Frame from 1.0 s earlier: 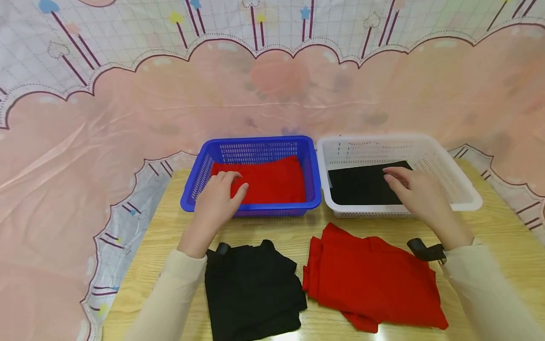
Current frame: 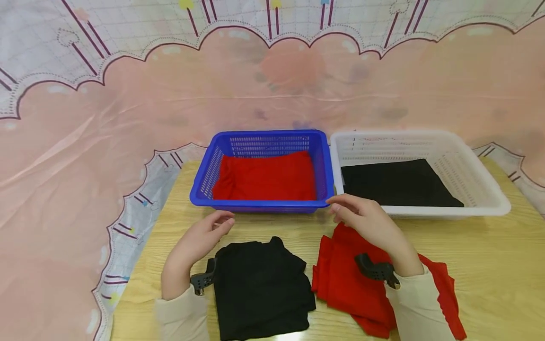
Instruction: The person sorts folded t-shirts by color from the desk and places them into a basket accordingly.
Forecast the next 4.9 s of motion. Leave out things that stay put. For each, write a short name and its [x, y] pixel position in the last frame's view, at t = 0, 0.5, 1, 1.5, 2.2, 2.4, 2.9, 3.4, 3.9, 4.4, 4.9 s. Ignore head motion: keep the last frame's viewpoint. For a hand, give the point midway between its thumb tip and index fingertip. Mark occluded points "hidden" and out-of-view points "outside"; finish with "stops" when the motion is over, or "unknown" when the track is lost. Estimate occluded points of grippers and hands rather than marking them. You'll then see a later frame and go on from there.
folded black t-shirt: [262, 287] [262, 287] [262, 287] [257, 285] [269, 262] [271, 254] [271, 255] [269, 256] [274, 256] [280, 245] [299, 211]
left hand: [230, 218] [239, 228] [230, 233] [240, 235] [226, 226] [227, 229] [240, 225] [245, 236] [253, 231] [254, 218] [271, 192]
right hand: [325, 206] [297, 232] [273, 252] [264, 253] [280, 225] [285, 222] [283, 224] [276, 235] [282, 235] [295, 220] [319, 197]

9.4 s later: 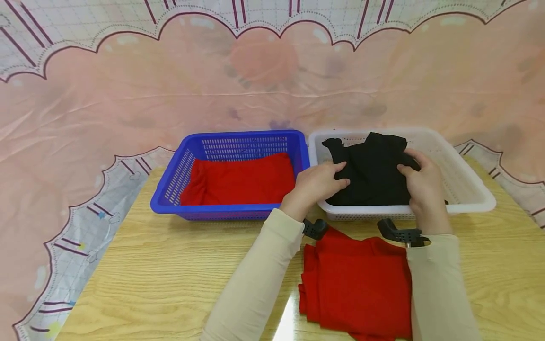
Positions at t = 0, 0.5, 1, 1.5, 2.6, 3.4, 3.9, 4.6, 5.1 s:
left hand: [342, 172] [341, 182] [345, 190] [347, 196] [344, 206] [293, 231] [293, 238] [290, 236] [296, 250]
right hand: [396, 152] [395, 153] [407, 151] [402, 149] [401, 147] [396, 146] [370, 162] [378, 200] [403, 223]

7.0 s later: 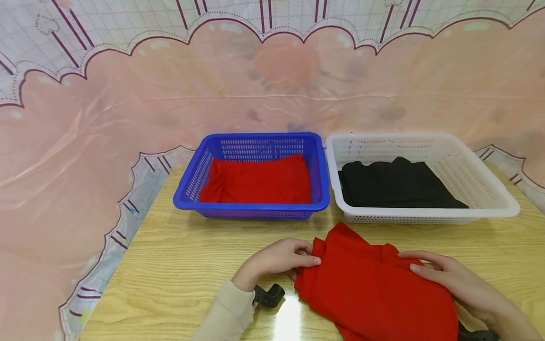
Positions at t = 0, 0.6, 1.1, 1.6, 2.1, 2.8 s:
folded red t-shirt: [376, 287] [369, 284] [365, 282] [365, 282] [359, 282] [353, 286]
left hand: [308, 264] [308, 257] [314, 249] [311, 247] stops
right hand: [400, 261] [393, 258] [392, 256] [396, 254] [387, 270] [382, 272]

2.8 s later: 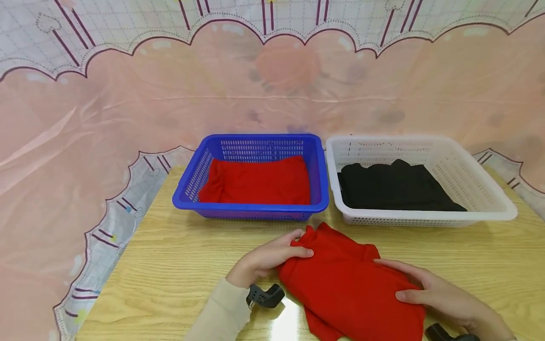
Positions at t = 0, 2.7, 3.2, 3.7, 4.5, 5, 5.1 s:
folded red t-shirt: [352, 287] [326, 241] [317, 215] [297, 181] [283, 161] [264, 162] [264, 163]
left hand: [307, 247] [277, 187] [261, 167] [233, 143] [218, 143] [205, 141] [204, 142]
right hand: [381, 274] [363, 268] [349, 233] [340, 196] [323, 159] [304, 158] [301, 158]

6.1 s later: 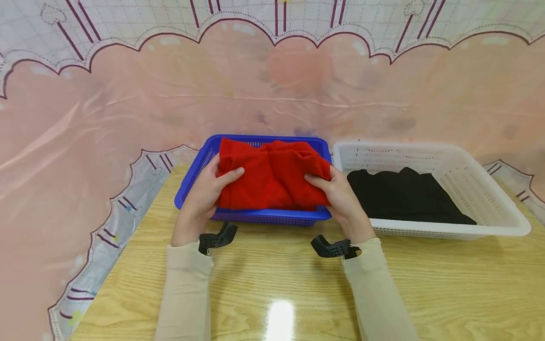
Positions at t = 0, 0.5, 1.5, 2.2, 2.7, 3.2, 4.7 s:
left hand: [236, 162] [234, 159] [228, 157] [228, 168] [221, 167] [232, 173] [233, 174]

